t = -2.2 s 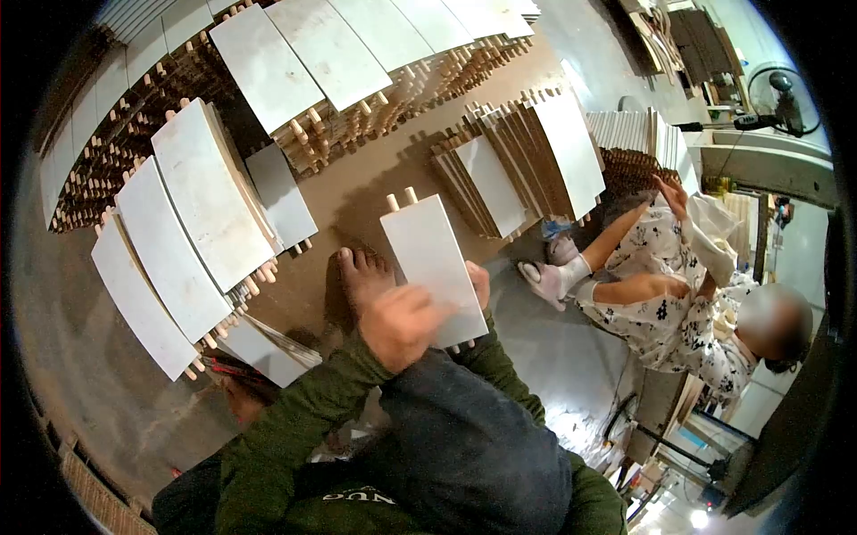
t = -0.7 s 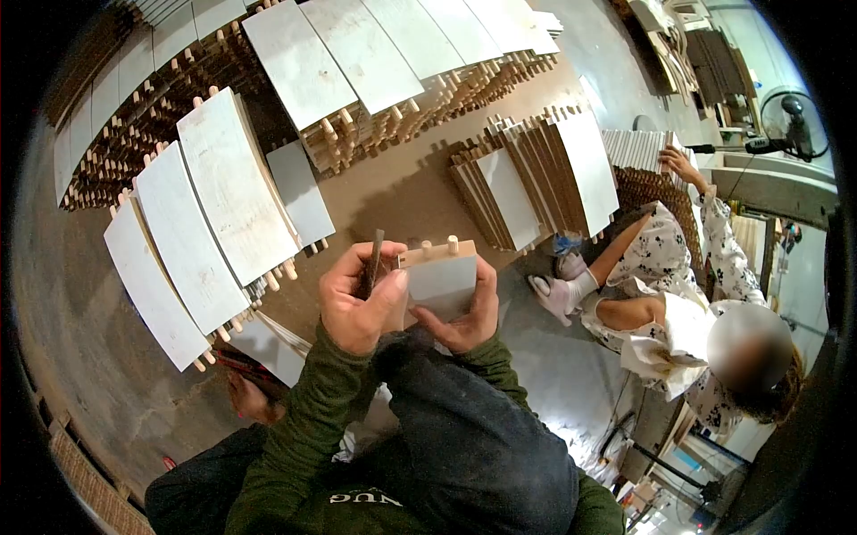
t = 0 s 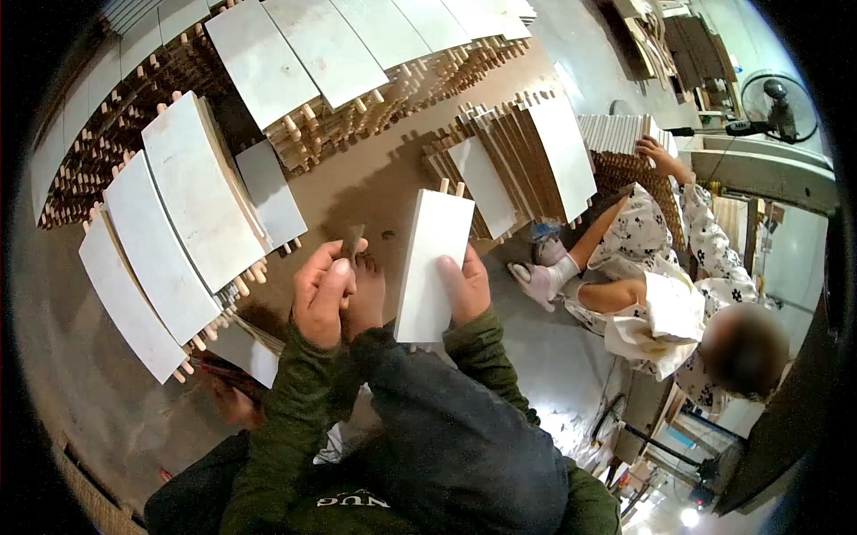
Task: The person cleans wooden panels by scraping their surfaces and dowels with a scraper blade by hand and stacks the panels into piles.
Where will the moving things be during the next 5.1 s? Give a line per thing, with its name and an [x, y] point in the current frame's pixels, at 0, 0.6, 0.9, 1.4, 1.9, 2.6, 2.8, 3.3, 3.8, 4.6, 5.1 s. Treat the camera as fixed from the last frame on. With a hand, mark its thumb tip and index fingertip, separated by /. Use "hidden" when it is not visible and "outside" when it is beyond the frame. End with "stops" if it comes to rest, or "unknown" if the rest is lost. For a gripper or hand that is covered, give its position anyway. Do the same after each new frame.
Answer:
metal scraper blade: [349, 246] [407, 253] [400, 259] [341, 238] [331, 279] [331, 264] [330, 268] hidden hidden [224, 380] [243, 376]
white doweled panel: [435, 266] [421, 274] [416, 276] [414, 273] [417, 264] [413, 273] [413, 273] [318, 326] [263, 364] [254, 368] [250, 369]
left hand: [347, 260]/[360, 246] [381, 270]/[390, 244] [378, 281]/[388, 259] [332, 259]/[333, 236] [318, 277]/[328, 263] [337, 282]/[335, 268] [345, 284]/[341, 272] [336, 337]/[318, 314] [237, 366]/[228, 363] [234, 369]/[221, 363] [248, 373]/[240, 371]
right hand: [440, 260]/[440, 237] [445, 262]/[426, 252] [443, 260]/[423, 254] [441, 262]/[423, 250] [441, 262]/[425, 245] [437, 261]/[425, 251] [436, 261]/[424, 250] [365, 316]/[341, 294] [343, 314]/[333, 289] [327, 280]/[338, 243] [335, 269]/[337, 249]

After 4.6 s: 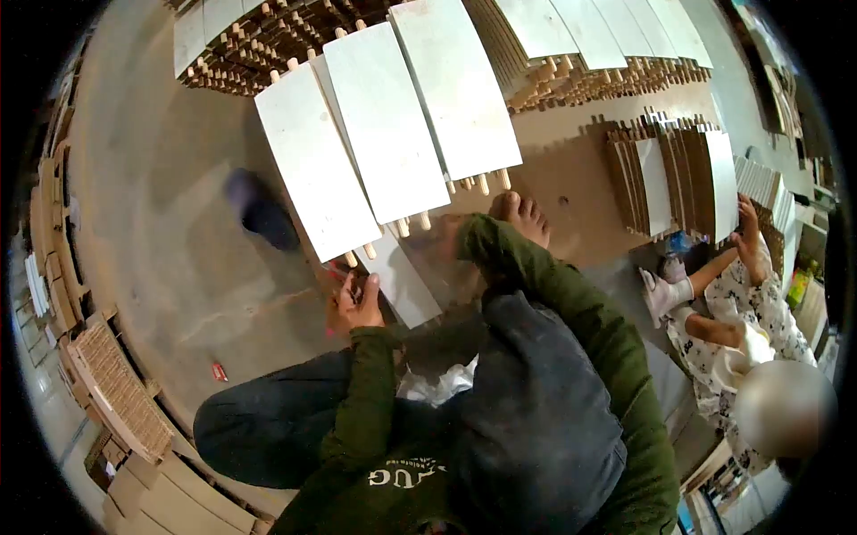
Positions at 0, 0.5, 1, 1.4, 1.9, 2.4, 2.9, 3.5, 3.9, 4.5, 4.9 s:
metal scraper blade: [356, 288] [385, 288] [418, 288] [448, 288] [490, 231] [594, 172] [574, 196] [552, 223] [589, 219] [629, 188] [602, 240]
white doweled panel: hidden hidden [470, 109] [537, 192] [567, 218] [606, 221] [590, 215] [591, 244] [605, 236] [604, 249] [605, 223]
left hand: [374, 280]/[358, 271] [385, 288]/[370, 285] [391, 284]/[386, 271] [449, 285]/[447, 259] [487, 244]/[483, 224] [578, 187]/[591, 175] [581, 228]/[591, 221] [554, 197]/[552, 185] [587, 220]/[582, 209] [610, 206]/[624, 196] [591, 252]/[593, 242]
right hand: [497, 223]/[518, 192] [510, 215]/[519, 196] [476, 163]/[476, 126] [552, 235]/[539, 193] [597, 251]/[565, 229] [623, 245]/[624, 260] [614, 251]/[591, 236] [620, 271]/[598, 274] [611, 265]/[601, 217] [631, 255]/[595, 246] [632, 251]/[604, 225]

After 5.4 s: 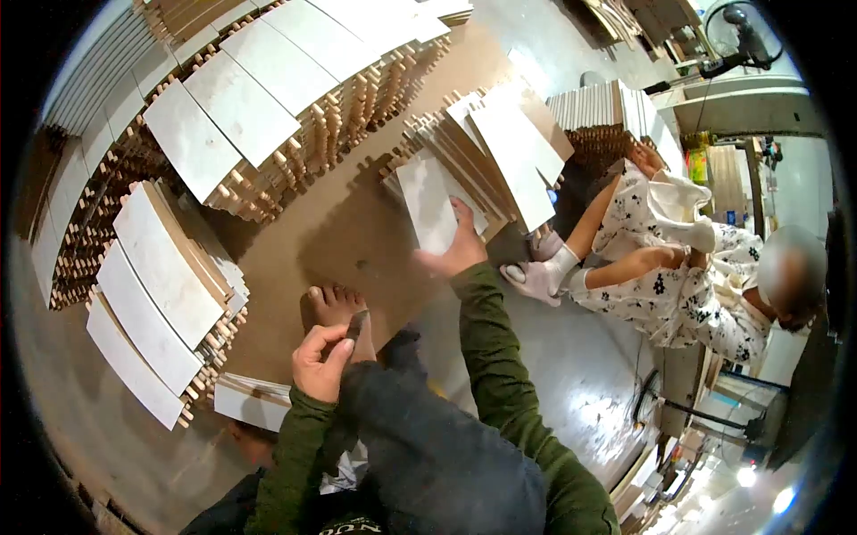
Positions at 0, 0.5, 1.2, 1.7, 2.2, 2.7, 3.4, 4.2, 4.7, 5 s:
metal scraper blade: [355, 328] [354, 330] [352, 333] [344, 348] hidden hidden [300, 298] [315, 235] [328, 265] [339, 268]
white doweled panel: [428, 205] [448, 193] stops
white doweled panel: [166, 267] [166, 267] [166, 267] [166, 267] [149, 272] [163, 258] [351, 282] [355, 302] [350, 290] [349, 279]
left hand: [346, 342]/[346, 330] [347, 345]/[345, 333] [345, 348]/[342, 338] [347, 355]/[343, 342] [322, 387]/[319, 377] [287, 376]/[287, 362] [294, 318]/[294, 302] [315, 268]/[320, 253] [328, 284]/[331, 266] [328, 288]/[330, 275]
right hand: [417, 253]/[453, 205] [478, 229]/[508, 200] [549, 167]/[576, 139] [530, 154]/[551, 124] [193, 356]/[155, 269] [209, 325]/[173, 250] [393, 290]/[345, 298] [382, 299]/[348, 312] [381, 289]/[351, 303] [385, 283]/[352, 299]

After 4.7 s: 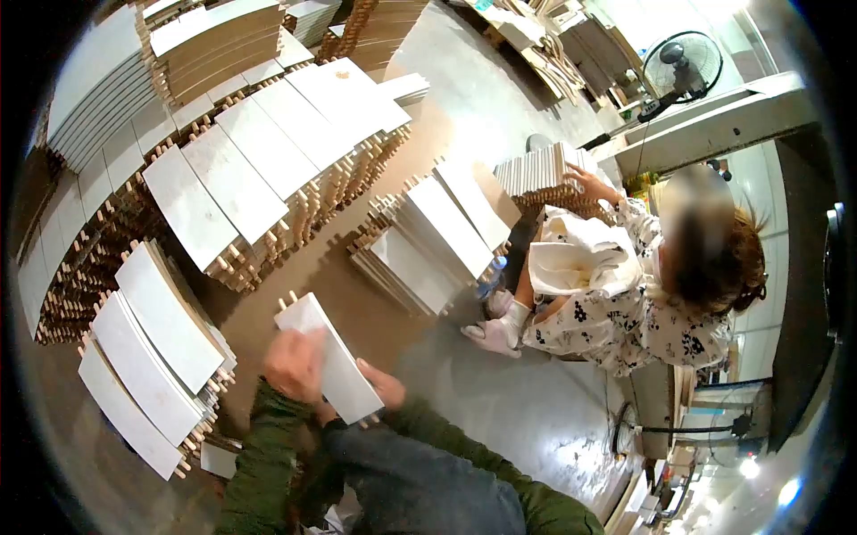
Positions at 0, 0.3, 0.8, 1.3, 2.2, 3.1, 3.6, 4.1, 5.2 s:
metal scraper blade: [319, 334] [329, 337] [309, 319] [302, 306] hidden [302, 350] [338, 335] hidden [296, 323]
white doweled panel: [331, 357] [331, 347] [328, 349] [327, 348] [330, 346] [348, 349] [357, 352] [346, 347] [367, 352]
left hand: [319, 351]/[322, 335] [320, 354]/[322, 343] [304, 339]/[309, 329] [300, 337]/[304, 323] [334, 373]/[341, 358] [295, 366]/[293, 355] [331, 350]/[337, 336] [352, 372]/[358, 361] [292, 345]/[286, 334]
right hand: [360, 356]/[333, 368] [364, 350]/[336, 364] [364, 349]/[333, 357] [359, 351]/[328, 365] [371, 344]/[342, 360] [378, 336]/[349, 327] [384, 339]/[349, 346] [377, 332]/[341, 334] [392, 344]/[363, 354]

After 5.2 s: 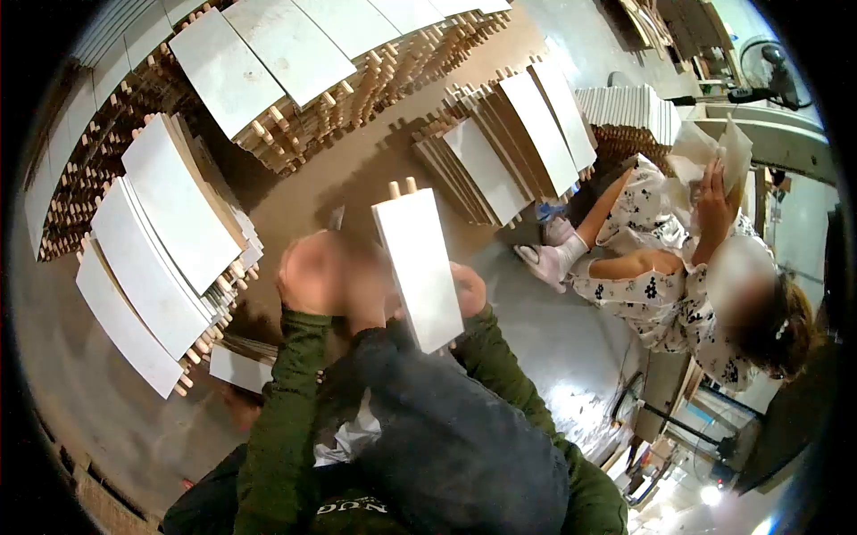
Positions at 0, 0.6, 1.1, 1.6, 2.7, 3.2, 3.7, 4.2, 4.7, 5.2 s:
metal scraper blade: [336, 222] [355, 269] hidden hidden [318, 220] [325, 216] [332, 212] [315, 213] [331, 236] [354, 243]
white doweled panel: [418, 270] [487, 202] [487, 172] stops
white doweled panel: [178, 205] [178, 205] [178, 205] [181, 196] [382, 258] [387, 265] [383, 265] [380, 265] [382, 262] [371, 256]
left hand: [328, 249]/[322, 234] [347, 288]/[344, 276] [363, 296]/[360, 282] [369, 283]/[371, 272] [311, 241]/[308, 229] [340, 233]/[343, 216] [323, 230]/[321, 214] [311, 239]/[304, 213] [320, 258]/[316, 231] [347, 270]/[345, 247]
right hand: [449, 265]/[412, 270] [489, 226]/[507, 188] [433, 198]/[450, 154] [238, 240]/[233, 207] [430, 261]/[368, 269] [433, 259]/[388, 289] [422, 255]/[377, 280] [422, 256]/[370, 270] [421, 258]/[379, 268] [405, 244]/[364, 261]

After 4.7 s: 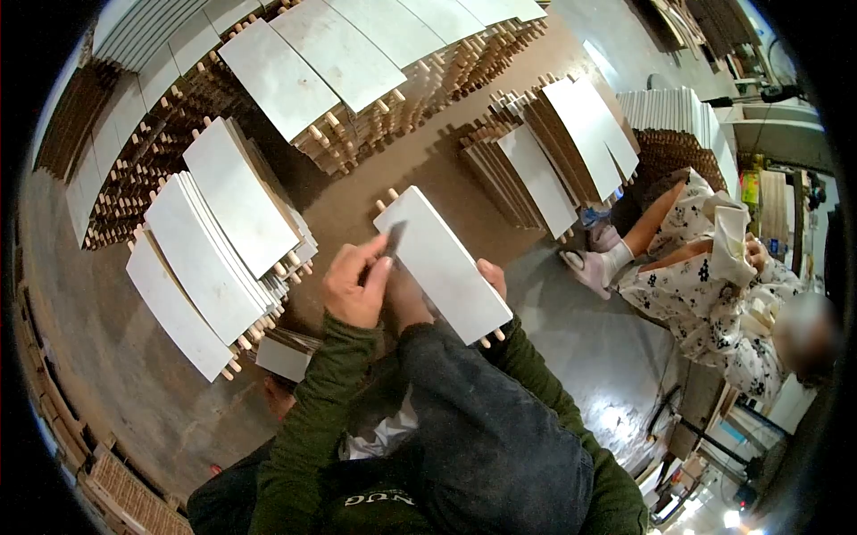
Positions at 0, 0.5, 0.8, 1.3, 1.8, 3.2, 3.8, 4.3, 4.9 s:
metal scraper blade: [394, 239] [417, 246] [439, 265] [456, 281] [445, 275] [439, 274] [445, 289] [402, 238] [469, 304]
white doweled panel: [443, 265] [431, 259] [429, 250] [424, 245] [426, 242] [430, 244] [433, 246] [439, 259] [442, 249]
left hand: [382, 260]/[378, 234] [410, 273]/[408, 249] [424, 283]/[425, 260] [436, 302]/[443, 281] [433, 300]/[440, 277] [424, 290]/[428, 275] [423, 304]/[435, 288] [394, 264]/[402, 253] [438, 318]/[454, 300]
right hand: [479, 263]/[439, 272] [463, 250]/[424, 265] [467, 240]/[424, 250] [461, 233]/[413, 247] [460, 233]/[414, 239] [467, 237]/[422, 238] [478, 242]/[424, 242] [477, 250]/[431, 255] [488, 249]/[433, 242]

